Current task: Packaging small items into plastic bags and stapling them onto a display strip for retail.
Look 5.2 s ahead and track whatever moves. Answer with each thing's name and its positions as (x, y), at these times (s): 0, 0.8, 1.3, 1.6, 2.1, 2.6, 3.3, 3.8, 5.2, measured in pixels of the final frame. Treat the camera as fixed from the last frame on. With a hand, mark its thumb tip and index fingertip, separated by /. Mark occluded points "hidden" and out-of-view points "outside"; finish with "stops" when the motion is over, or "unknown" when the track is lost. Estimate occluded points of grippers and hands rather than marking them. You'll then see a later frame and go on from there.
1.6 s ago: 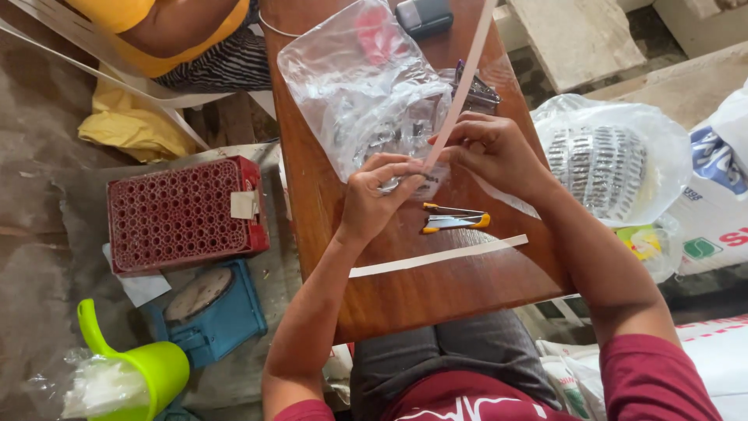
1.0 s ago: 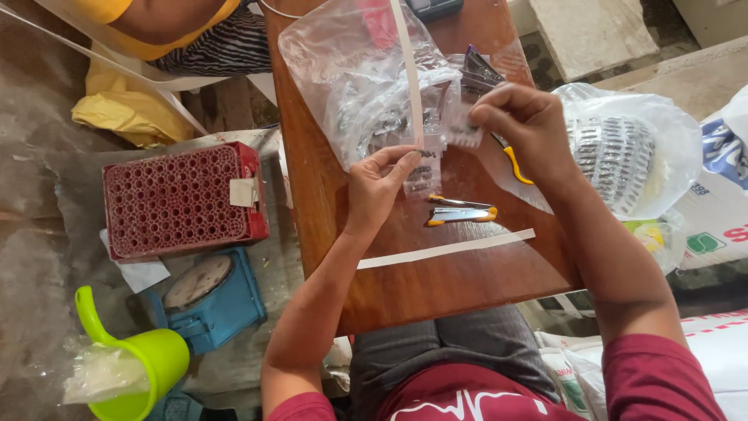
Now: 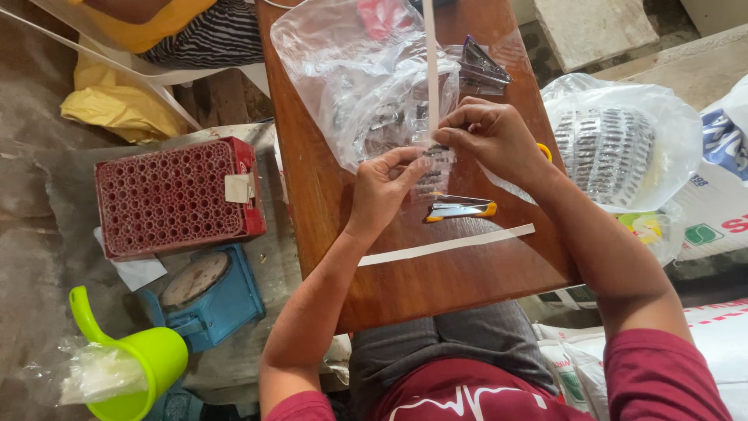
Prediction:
cardboard strip with attached sachets: (432, 91) (439, 90) (435, 92) (431, 93) (422, 94) (413, 96) (412, 89) (392, 81) (466, 90)
yellow and metal stapler: (460, 208) (460, 208) (460, 208) (460, 208) (460, 208) (460, 208) (460, 208) (446, 207) (460, 155)
small clear sachet of dark bits: (436, 149) (436, 150) (434, 150) (432, 151) (428, 149) (423, 148) (422, 145) (406, 136) hidden
left hand: (427, 164)/(426, 153) (426, 166)/(428, 155) (419, 155)/(426, 146) (430, 160)/(427, 146) (420, 159)/(417, 150) (416, 150)/(413, 142) (416, 149)/(413, 140) (399, 139)/(395, 133) (431, 163)/(431, 152)
right hand: (434, 137)/(436, 135) (435, 137)/(437, 139) (434, 140)/(438, 140) (432, 140)/(436, 143) (443, 118)/(434, 123) (427, 132)/(428, 131) (444, 120)/(447, 128) (454, 229)/(451, 196) (434, 189)/(441, 150)

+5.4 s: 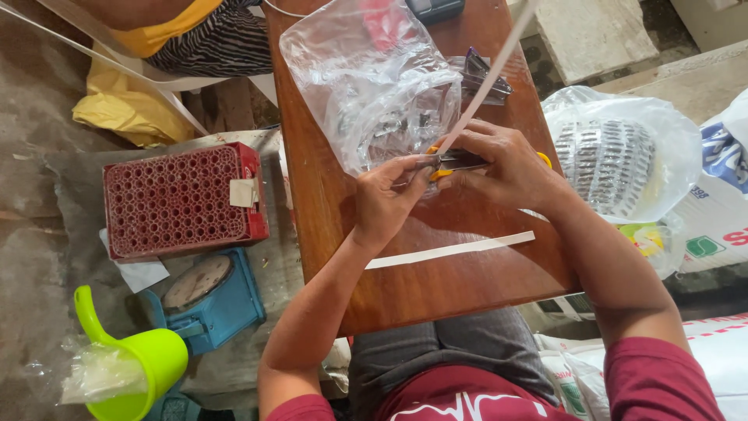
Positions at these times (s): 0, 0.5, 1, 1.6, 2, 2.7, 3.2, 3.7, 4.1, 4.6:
cardboard strip with attached sachets: (477, 103) (501, 120) (441, 92) (307, 86) (323, 83) (432, 75) (463, 76) (458, 83) (426, 76) (393, 61)
yellow and metal stapler: (460, 160) (454, 160) (465, 152) (458, 195) stops
small clear sachet of dark bits: hidden hidden hidden (427, 132) (423, 144) (444, 147) (448, 155) (456, 155) hidden hidden
left hand: (430, 168)/(430, 158) (430, 170)/(430, 161) (414, 163)/(417, 153) (337, 129)/(337, 124) (352, 130)/(352, 126) (424, 164)/(424, 152) (430, 172)/(432, 165) (435, 172)/(435, 165) (423, 164)/(425, 157) (420, 143)/(421, 143)
right hand: (436, 187)/(438, 154) (435, 179)/(437, 152) (446, 177)/(450, 144) (441, 136)/(438, 129) (425, 157)/(425, 137) (445, 136)/(444, 133) (452, 152)/(450, 153) (453, 151)/(458, 146) (501, 120)/(506, 116) (515, 121)/(521, 124)

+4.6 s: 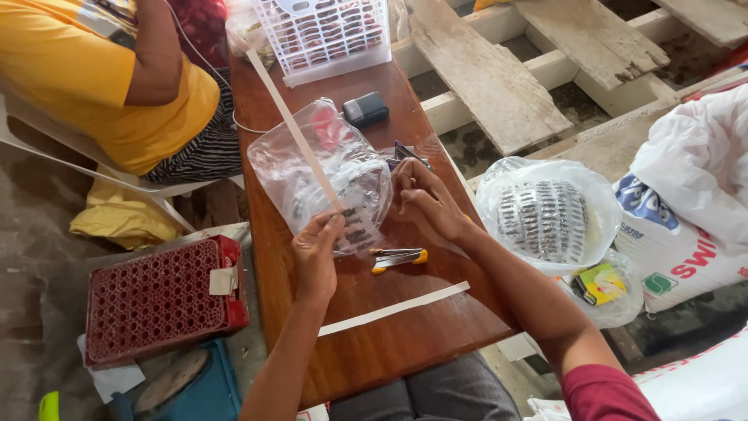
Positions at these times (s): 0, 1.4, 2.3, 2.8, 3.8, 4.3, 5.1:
cardboard strip with attached sachets: (313, 161) (321, 160) (329, 163) (331, 165) (337, 164) stops
left hand: (342, 217)/(345, 216) (353, 217)/(354, 216) (357, 220)/(358, 218) stops
right hand: (401, 193)/(407, 195) (390, 184)/(398, 190) (394, 184)/(406, 191) (444, 162)/(440, 159) (441, 151)/(434, 149) (442, 151)/(434, 151) (432, 158)/(429, 165)

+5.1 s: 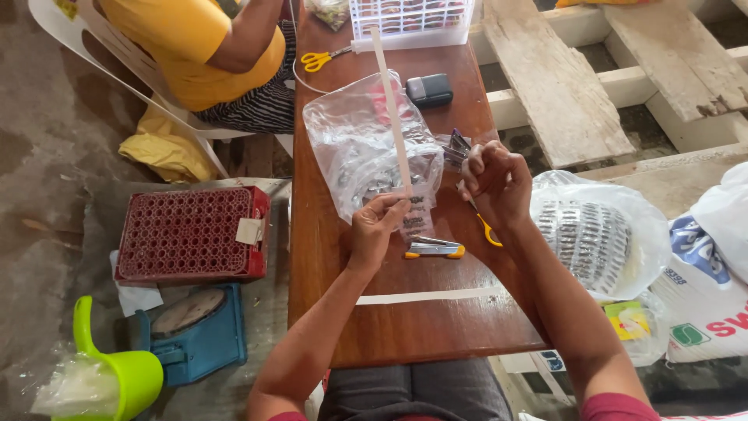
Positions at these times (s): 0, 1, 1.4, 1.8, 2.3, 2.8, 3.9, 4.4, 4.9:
cardboard strip with attached sachets: (400, 146) (407, 145) (405, 145) (417, 152) (431, 159) (428, 165) (442, 163) (441, 166) (433, 167)
small clear sachet of dark bits: (466, 187) hidden hidden (430, 200) (434, 206) (438, 196) (435, 203) (433, 206) (426, 211)
left hand: (409, 203)/(410, 200) (414, 207)/(415, 201) (412, 208)/(412, 203) (415, 211)/(415, 204) (418, 216)/(418, 209) (425, 217)/(425, 212) (432, 221)/(431, 212) (416, 212)/(428, 208) (420, 215)/(422, 214)
right hand: (499, 154)/(493, 161) (481, 176)/(482, 174) (458, 176)/(462, 171) (435, 185)/(423, 185) (440, 202)/(425, 199) (437, 188)/(440, 188) (433, 195)/(440, 195) (430, 197)/(439, 196) (425, 204)/(435, 204)

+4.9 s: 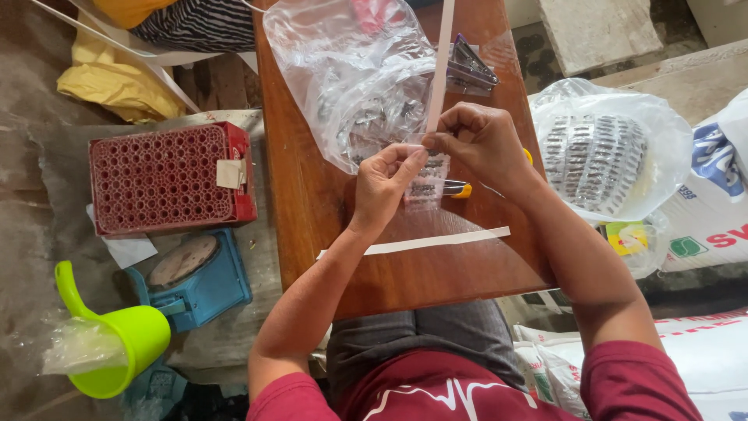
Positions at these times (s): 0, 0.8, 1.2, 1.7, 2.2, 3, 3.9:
cardboard strip with attached sachets: (437, 91) (424, 93) (408, 86) (371, 70) (340, 61) (340, 68) (434, 73)
yellow and metal stapler: (443, 189) (443, 189) (443, 189) (443, 189) (443, 189) (421, 189) (461, 134)
small clear sachet of dark bits: (429, 150) (428, 149) (418, 143) (388, 126) (363, 120) (364, 120) hidden
left hand: (422, 155)/(423, 154) (421, 151)/(421, 143) (408, 146)/(409, 139) (381, 129)/(379, 123) (358, 124)/(354, 118) (355, 121)/(353, 113) (415, 149)/(413, 138)
right hand: (428, 142)/(441, 140) (425, 133)/(427, 126) (424, 130)/(425, 130) (436, 117)/(443, 118) (435, 140)/(439, 130) (415, 210)/(420, 179) (433, 160)/(433, 115)

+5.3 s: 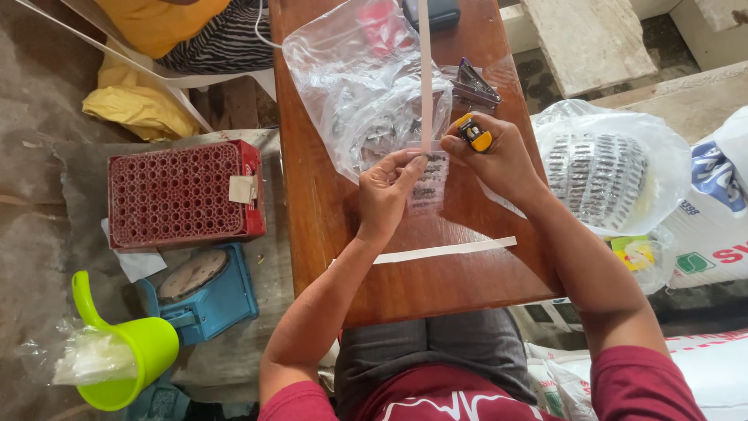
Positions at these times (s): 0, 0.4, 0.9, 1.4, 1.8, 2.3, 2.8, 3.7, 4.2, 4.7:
cardboard strip with attached sachets: (427, 98) (442, 97) (467, 101) (476, 107) (473, 106) (303, 81) (273, 75) (414, 84) (406, 90) (383, 84)
yellow and metal stapler: (473, 133) (462, 154) (458, 161) (455, 160) (454, 156) (450, 203) (458, 205) stops
left hand: (422, 161)/(420, 153) (431, 162)/(427, 152) (430, 166)/(432, 157) (429, 169)/(432, 156) (429, 168)/(429, 157) (333, 124)/(328, 118) (307, 127)/(305, 118) (409, 176)/(406, 174) (409, 175)/(407, 175) (407, 168)/(402, 164)
right hand: (442, 141)/(446, 137) (436, 172)/(448, 133) (427, 181)/(447, 153) (430, 179)/(441, 158) (424, 175)/(441, 156) (422, 221)/(434, 187) (436, 132)/(395, 112) (443, 139)/(437, 143) (438, 142)/(436, 142) (436, 145)/(437, 143)

